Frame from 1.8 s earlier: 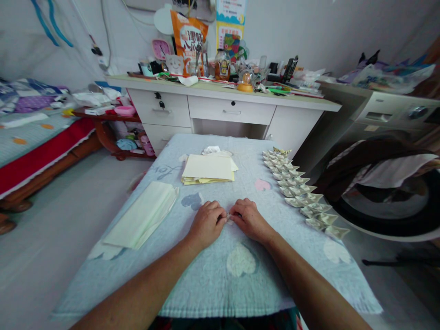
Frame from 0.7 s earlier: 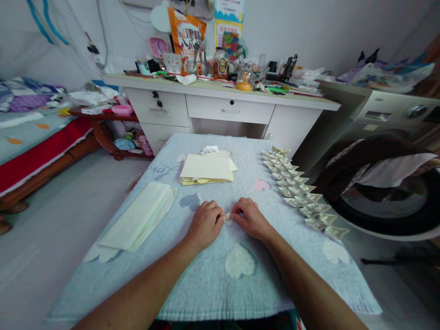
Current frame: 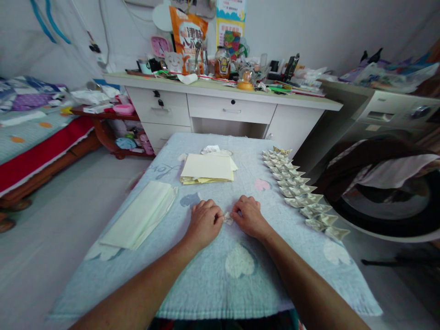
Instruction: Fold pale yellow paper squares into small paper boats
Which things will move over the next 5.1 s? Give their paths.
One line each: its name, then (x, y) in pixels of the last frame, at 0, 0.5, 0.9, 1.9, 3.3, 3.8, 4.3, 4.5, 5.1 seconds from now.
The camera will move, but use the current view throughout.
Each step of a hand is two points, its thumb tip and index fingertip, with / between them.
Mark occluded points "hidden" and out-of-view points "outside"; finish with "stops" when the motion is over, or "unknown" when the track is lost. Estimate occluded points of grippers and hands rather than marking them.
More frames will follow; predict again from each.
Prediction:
left hand: (221, 217)/(221, 221) (225, 212)/(230, 212) (227, 215)/(231, 215) (226, 216)/(229, 208) (228, 216)/(227, 217) (228, 216)/(226, 217) (227, 215)/(223, 213) (224, 215)/(227, 209) (220, 217)/(224, 220)

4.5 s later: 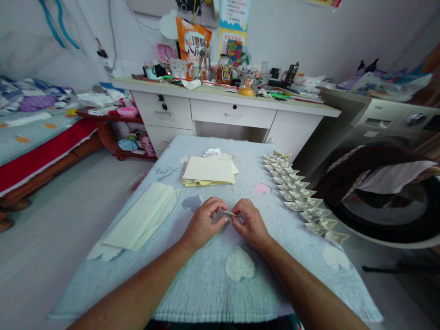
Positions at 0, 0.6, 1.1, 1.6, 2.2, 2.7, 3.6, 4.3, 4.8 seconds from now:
small pale yellow folded paper boat: (228, 214) (226, 220) (228, 224) (227, 225) (225, 223) (225, 220) (226, 219) (226, 221) (230, 218)
left hand: (224, 218)/(228, 211) (221, 220)/(225, 223) (224, 225)/(224, 230) (224, 223)/(225, 228) (222, 223)/(222, 226) (222, 220)/(222, 225) (223, 219)/(219, 220) (223, 221)/(223, 220) (227, 221)/(231, 214)
right hand: (233, 217)/(233, 219) (230, 221)/(226, 220) (230, 225)/(227, 225) (227, 228)/(226, 226) (226, 224)/(224, 225) (230, 220)/(230, 223) (231, 218)/(232, 222) (226, 225)/(229, 218) (228, 222)/(232, 221)

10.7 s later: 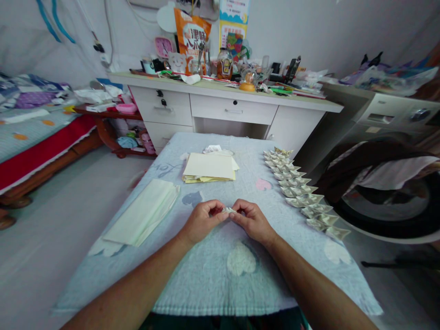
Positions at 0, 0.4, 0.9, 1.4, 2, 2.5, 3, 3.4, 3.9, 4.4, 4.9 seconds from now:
left hand: (229, 213)/(226, 215) (227, 214)/(224, 217) (230, 214)/(225, 218) (227, 217)/(224, 221) (227, 218)/(223, 223) (230, 219)/(229, 218) (229, 218)/(226, 224) (231, 217)/(229, 213) (227, 209)/(225, 210) (228, 211)/(229, 212) (229, 213)/(230, 215)

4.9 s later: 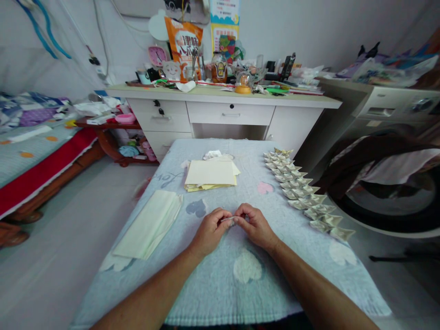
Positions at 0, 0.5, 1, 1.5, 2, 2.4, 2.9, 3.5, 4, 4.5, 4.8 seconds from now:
left hand: (233, 220)/(234, 222) (232, 219)/(229, 221) (230, 217)/(229, 219) (230, 217)/(230, 222) (230, 216)/(229, 216) (230, 218)/(228, 211) (231, 220)/(229, 211) (221, 209)/(227, 208) (222, 207)/(228, 210) stops
right hand: (234, 217)/(237, 222) (235, 215)/(238, 220) (234, 215)/(236, 220) (233, 218)/(235, 223) (232, 222)/(232, 213) (234, 219)/(234, 215) (233, 219)/(234, 215) (240, 214)/(239, 215) (239, 214)/(238, 214) (229, 224)/(230, 213) (234, 216)/(231, 216)

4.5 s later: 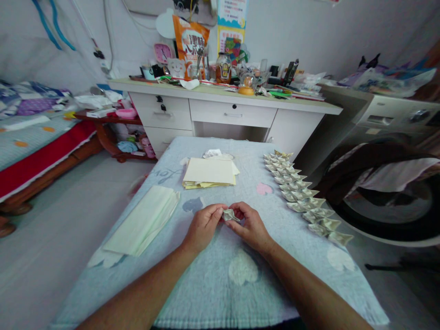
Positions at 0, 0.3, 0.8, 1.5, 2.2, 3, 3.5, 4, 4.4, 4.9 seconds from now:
left hand: (223, 209)/(229, 209) (221, 206)/(228, 210) (228, 217)/(225, 217) (227, 216)/(226, 220) (228, 218)/(226, 223) (228, 218)/(227, 224) (226, 215)/(227, 222) (227, 217)/(224, 219) (227, 215)/(226, 218) (220, 207)/(219, 215)
right hand: (227, 223)/(228, 212) (232, 215)/(229, 215) (229, 219)/(230, 216) (232, 218)/(232, 226) (232, 217)/(235, 226) (232, 219)/(235, 225) (234, 215)/(237, 223) (234, 218)/(235, 219) (233, 215)/(235, 220) (234, 214)/(232, 218)

